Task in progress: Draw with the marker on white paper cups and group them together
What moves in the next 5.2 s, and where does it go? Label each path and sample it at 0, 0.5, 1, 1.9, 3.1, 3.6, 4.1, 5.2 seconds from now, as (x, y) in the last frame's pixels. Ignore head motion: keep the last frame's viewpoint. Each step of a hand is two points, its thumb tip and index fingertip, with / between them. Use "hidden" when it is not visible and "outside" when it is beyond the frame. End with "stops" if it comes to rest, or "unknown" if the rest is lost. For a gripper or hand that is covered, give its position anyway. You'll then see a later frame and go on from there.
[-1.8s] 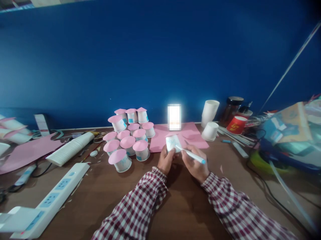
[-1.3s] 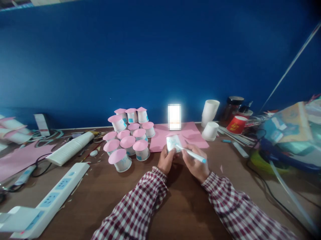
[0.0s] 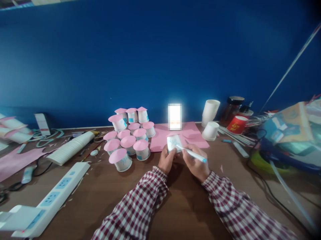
left hand: (176, 147)/(176, 145) (175, 148)/(176, 146) (176, 147)/(176, 145) (175, 148)/(176, 146) (176, 147)/(176, 147) (176, 147)/(176, 146) (176, 148)/(177, 146) (178, 147)/(168, 141)
right hand: (185, 151)/(184, 149) (185, 150)/(184, 149) (185, 150)/(184, 149) (184, 150)/(184, 149) (184, 150)/(184, 151) (185, 150)/(185, 149) (186, 149)/(185, 149) (186, 146)/(183, 139)

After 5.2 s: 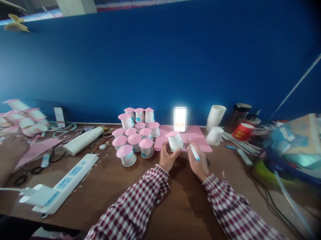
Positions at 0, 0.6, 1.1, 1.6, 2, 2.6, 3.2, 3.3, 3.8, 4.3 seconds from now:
left hand: (181, 148)/(172, 142) (179, 147)/(173, 142) (177, 146)/(172, 143) stops
right hand: (189, 148)/(187, 141) (191, 148)/(188, 141) (189, 151)/(188, 149) stops

